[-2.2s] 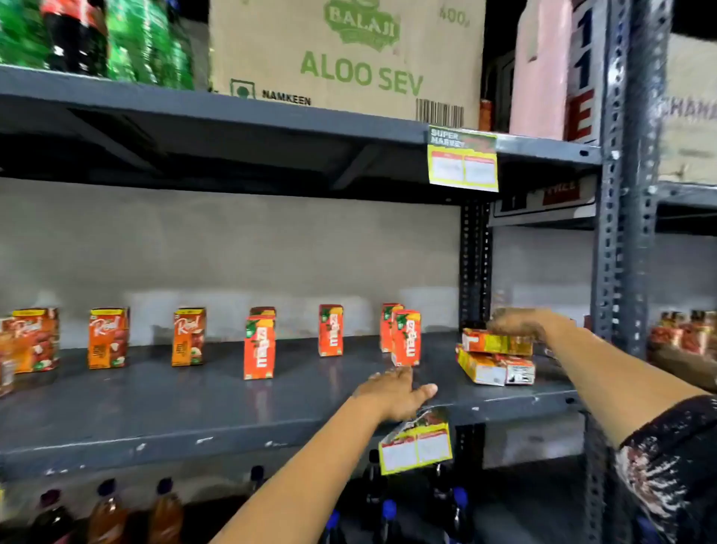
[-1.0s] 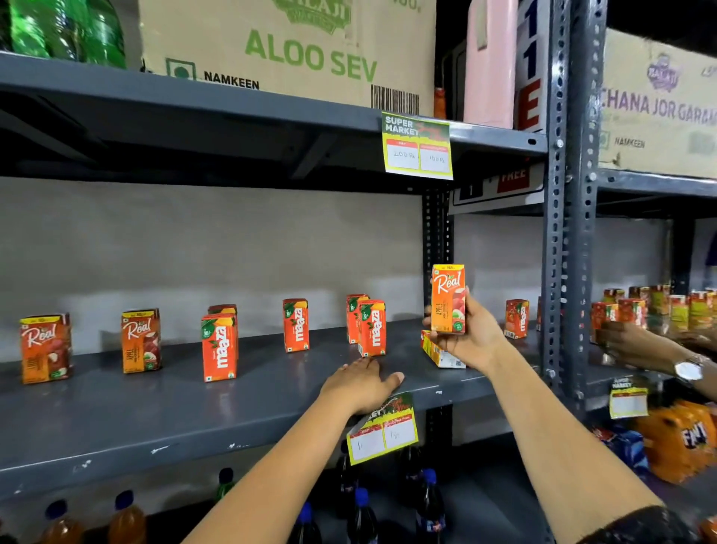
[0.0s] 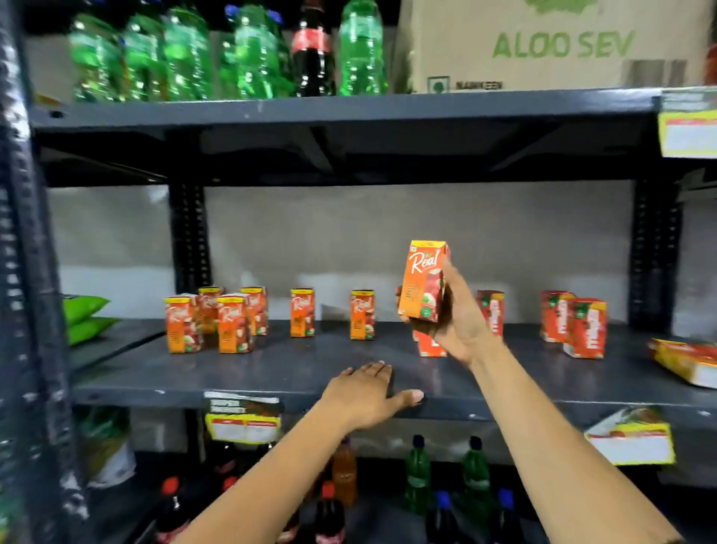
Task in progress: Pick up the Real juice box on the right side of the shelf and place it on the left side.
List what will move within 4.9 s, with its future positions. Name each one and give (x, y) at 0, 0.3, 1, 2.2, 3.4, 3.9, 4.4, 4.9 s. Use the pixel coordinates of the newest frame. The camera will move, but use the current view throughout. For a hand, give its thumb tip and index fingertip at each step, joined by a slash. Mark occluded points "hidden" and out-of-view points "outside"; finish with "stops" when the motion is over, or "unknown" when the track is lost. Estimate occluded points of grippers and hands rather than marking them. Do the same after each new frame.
orange Real juice box: (423, 280) (360, 301) (359, 328) (351, 327) stops
orange Real juice box: (688, 361) hidden hidden hidden (648, 314) (641, 316) (559, 301) (291, 286)
left hand: (418, 390)/(390, 360) (356, 393)/(331, 359) (357, 383)/(332, 358) (633, 380)/(585, 361) (632, 379)/(581, 364) (630, 380)/(582, 363) (504, 397)/(474, 362) (288, 391)/(268, 356)
right hand: (440, 264)/(415, 274) (364, 292)/(354, 298) (367, 325)/(364, 318) (673, 354)/(684, 355) (674, 315)/(650, 312) (669, 310)/(644, 313) (577, 302)/(559, 304) (297, 286)/(288, 292)

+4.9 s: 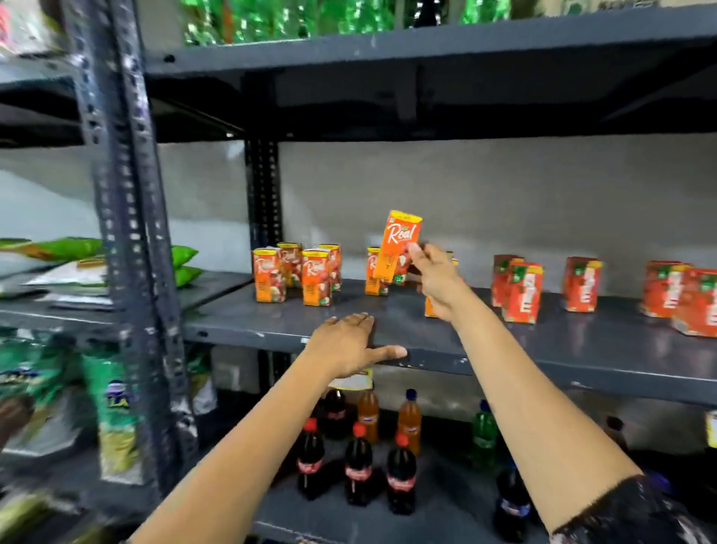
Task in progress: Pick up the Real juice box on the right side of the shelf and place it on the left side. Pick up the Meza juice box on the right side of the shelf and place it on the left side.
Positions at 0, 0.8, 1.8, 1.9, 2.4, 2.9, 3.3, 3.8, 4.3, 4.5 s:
orange Real juice box: (398, 247) (391, 283) (383, 284) stops
red Maaza juice box: outside outside outside outside outside outside outside outside (644, 306) (643, 306)
left hand: (403, 349)/(373, 314) (419, 354)/(388, 318) outside outside outside outside outside outside/(654, 348) (678, 363)/(616, 337) (655, 355)/(616, 352)
right hand: (409, 246)/(401, 252) (399, 281)/(399, 277) outside outside outside outside outside outside (667, 302)/(648, 298) (671, 313)/(655, 303)

